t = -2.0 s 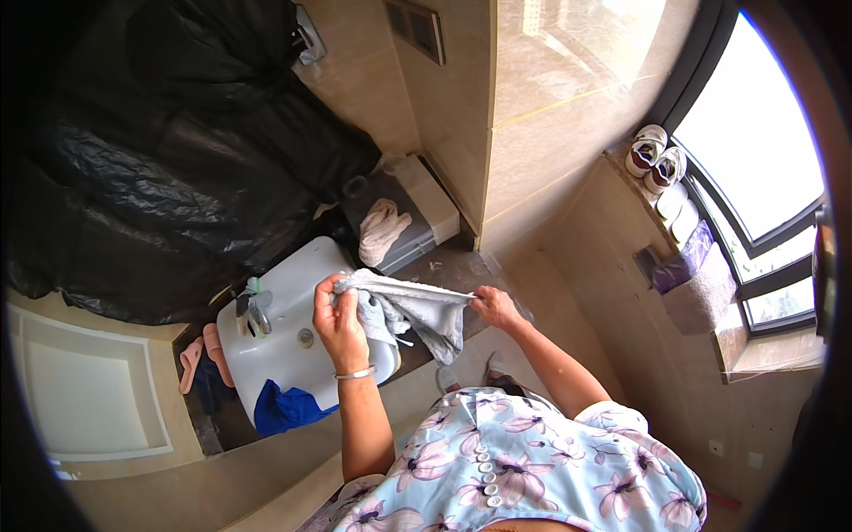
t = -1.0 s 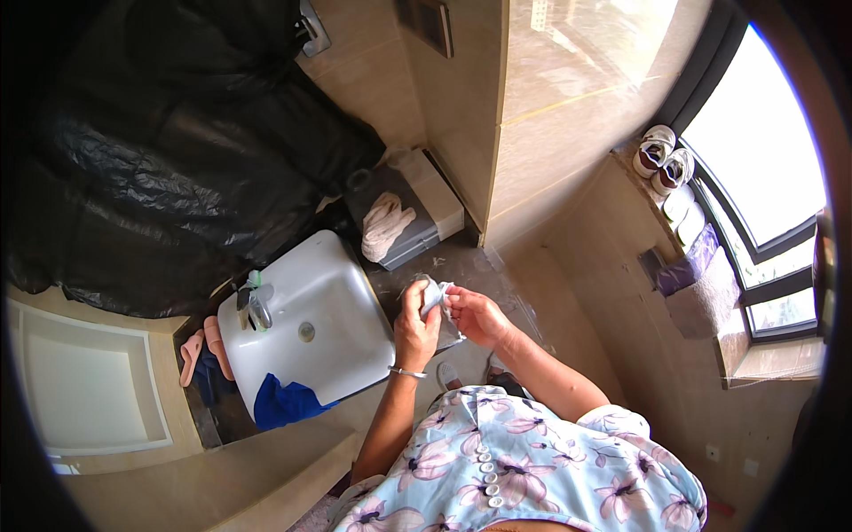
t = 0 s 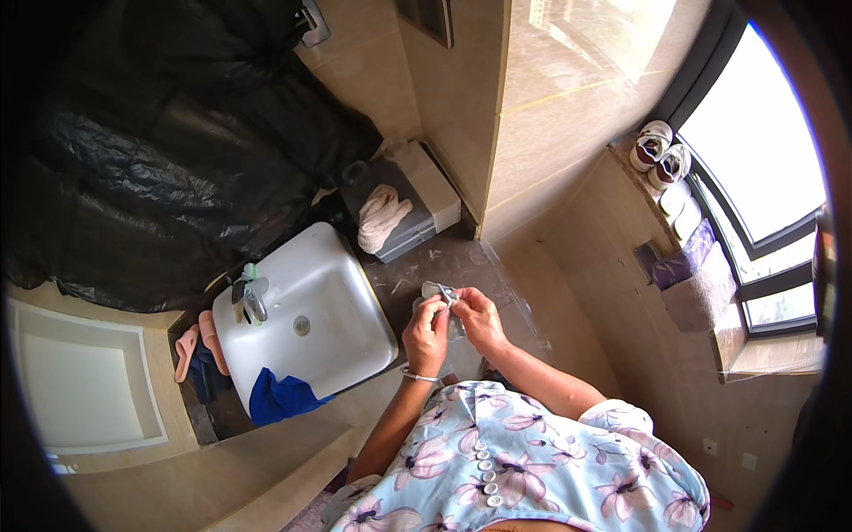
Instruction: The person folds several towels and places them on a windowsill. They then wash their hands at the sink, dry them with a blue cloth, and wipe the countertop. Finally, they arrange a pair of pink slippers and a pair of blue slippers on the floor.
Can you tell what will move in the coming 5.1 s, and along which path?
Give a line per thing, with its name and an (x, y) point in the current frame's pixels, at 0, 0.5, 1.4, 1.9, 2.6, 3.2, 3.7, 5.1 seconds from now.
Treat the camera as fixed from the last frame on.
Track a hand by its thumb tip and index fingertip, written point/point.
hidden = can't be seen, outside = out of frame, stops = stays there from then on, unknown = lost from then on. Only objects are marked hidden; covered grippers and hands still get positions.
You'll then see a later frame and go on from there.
light gray towel: (441, 298) (440, 292) (441, 296) (450, 313) (464, 306) (468, 315) (471, 297) (444, 282)
left hand: (444, 310)/(439, 305) (445, 310)/(441, 307) (447, 309)/(444, 304) (434, 307)/(438, 298) (447, 324)/(448, 314) (458, 307)/(464, 300) (437, 289)/(433, 287) (395, 284)/(397, 273)
right hand: (450, 301)/(449, 297) (454, 302)/(451, 296) (456, 302)/(451, 294) (463, 305)/(458, 301) (491, 297)/(490, 292) (482, 313)/(479, 308) (518, 261)/(516, 260) (491, 275)/(488, 268)

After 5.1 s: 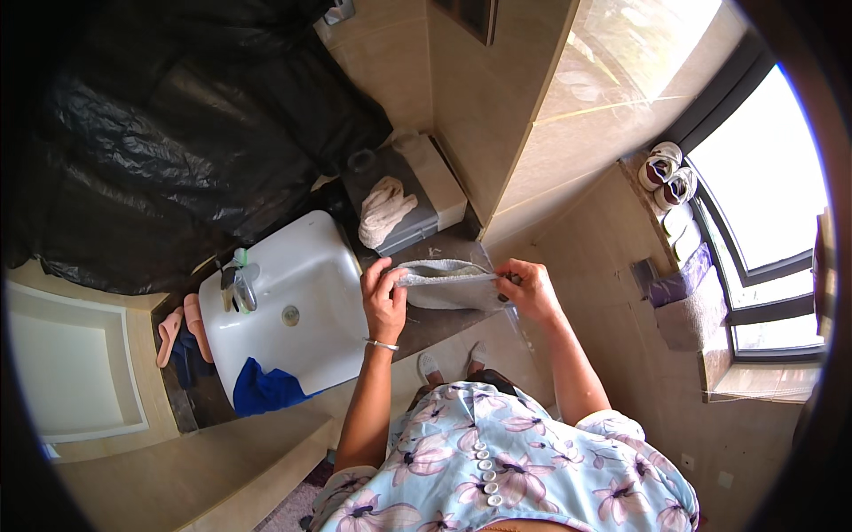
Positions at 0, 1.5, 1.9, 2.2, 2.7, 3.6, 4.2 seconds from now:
left hand: (398, 284)/(401, 273) (408, 299)/(403, 297) (379, 285)/(376, 281) (376, 286)/(376, 277) (377, 287)/(374, 279) (444, 292)/(440, 288) (450, 302)/(446, 288)
right hand: (498, 283)/(496, 275) (507, 268)/(507, 261) (500, 279)/(500, 272) (498, 283)/(499, 277) (491, 272)/(494, 266) (456, 295)/(454, 284) (456, 296)/(455, 282)

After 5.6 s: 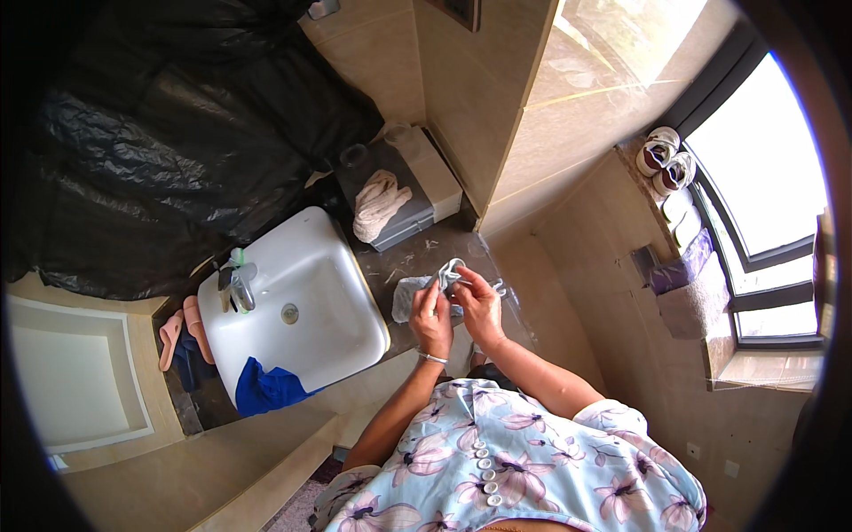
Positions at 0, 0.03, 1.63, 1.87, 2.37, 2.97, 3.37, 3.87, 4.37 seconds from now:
light gray towel: (445, 290) (445, 290) (442, 278) (434, 262) (434, 300) (451, 309) (442, 278) (447, 295) (451, 293)
left hand: (440, 295)/(437, 280) (440, 295)/(436, 280) (385, 253)/(384, 246) (374, 253)/(374, 245) (372, 260)/(373, 255) (389, 312)/(389, 300) (408, 243)/(407, 242) (429, 263)/(428, 249) (421, 307)/(417, 300)
right hand: (455, 284)/(454, 267) (454, 284)/(453, 268) (486, 289)/(485, 276) (484, 267)/(485, 254) (491, 259)/(493, 240) (504, 279)/(507, 262) (481, 233)/(478, 220) (439, 267)/(436, 250) (470, 269)/(461, 251)

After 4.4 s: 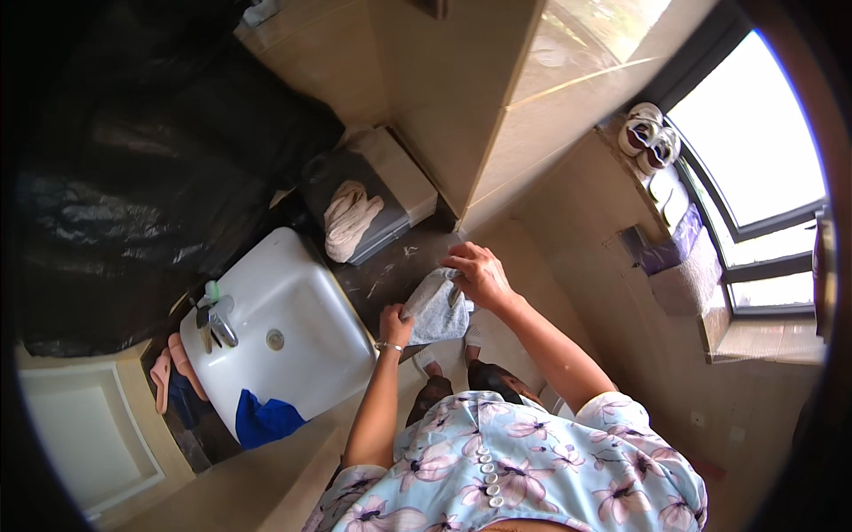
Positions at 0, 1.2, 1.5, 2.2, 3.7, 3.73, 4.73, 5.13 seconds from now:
light gray towel: (438, 307) (690, 334) (707, 323) (680, 288) (692, 288) stops
left hand: (408, 318)/(402, 311) (646, 338)/(645, 335) (666, 330)/(666, 328) (653, 306)/(648, 305) (661, 322)/(658, 311) (656, 323)/(653, 312) (456, 353)/(443, 341) (379, 298)/(367, 289)
right hand: (455, 281)/(443, 264) (740, 327)/(748, 325) (753, 301)/(758, 303) (708, 240)/(710, 246) (703, 271)/(706, 263) (699, 271)/(701, 264) (380, 294)/(367, 276) (344, 254)/(333, 236)

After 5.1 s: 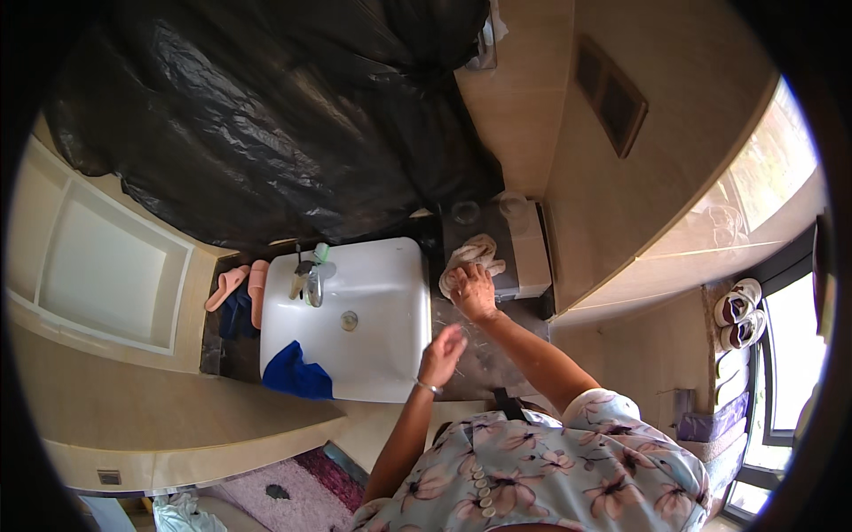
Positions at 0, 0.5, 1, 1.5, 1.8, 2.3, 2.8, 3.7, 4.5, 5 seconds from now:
cream towel: (470, 261) (464, 310) (441, 352) (441, 384) (463, 391) (464, 391) (477, 392) (468, 377) (472, 370) (461, 365)
left hand: (462, 342)/(456, 328) (438, 308)/(452, 297) (415, 338)/(429, 335) (414, 345)/(422, 331) (445, 367)/(458, 365) (424, 354)/(435, 350) (470, 388)/(473, 378) (400, 329)/(412, 331) (463, 391)/(465, 377) (457, 367)/(460, 367)
right hand: (454, 291)/(454, 273) (474, 337)/(479, 318) (457, 370)/(454, 362) (467, 390)/(449, 376) (465, 398)/(459, 380) (510, 390)/(504, 381) (477, 400)/(472, 381) (539, 373)/(540, 363) (491, 360)/(490, 349) (470, 363)/(473, 352)

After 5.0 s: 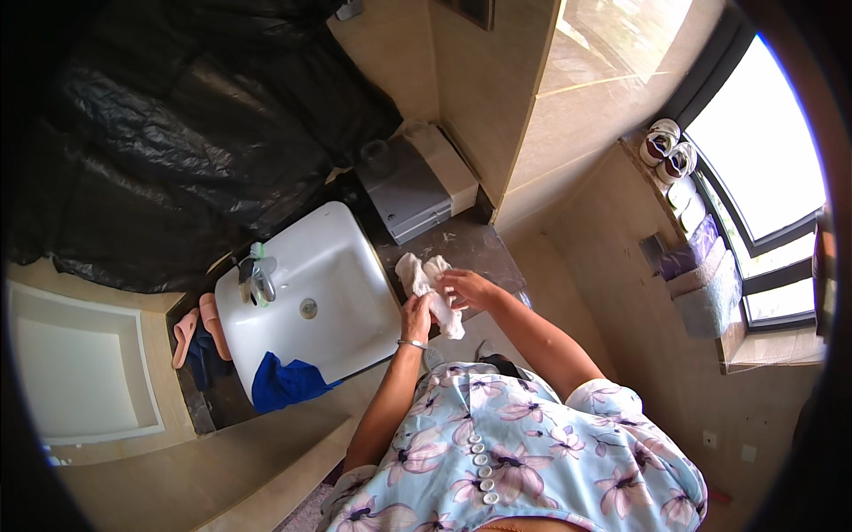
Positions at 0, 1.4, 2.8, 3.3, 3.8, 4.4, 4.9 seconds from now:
left hand: (427, 294)/(430, 294) (434, 312)/(429, 314) (460, 331)/(453, 329) (452, 325)/(447, 320) (459, 331)/(454, 317) (455, 329)/(455, 314) (455, 332)/(459, 325)
right hand: (438, 281)/(436, 273) (450, 305)/(455, 304) (469, 313)/(468, 311) (483, 307)/(481, 309) (465, 325)/(463, 323) (463, 327)/(465, 322) (466, 337)/(469, 328)

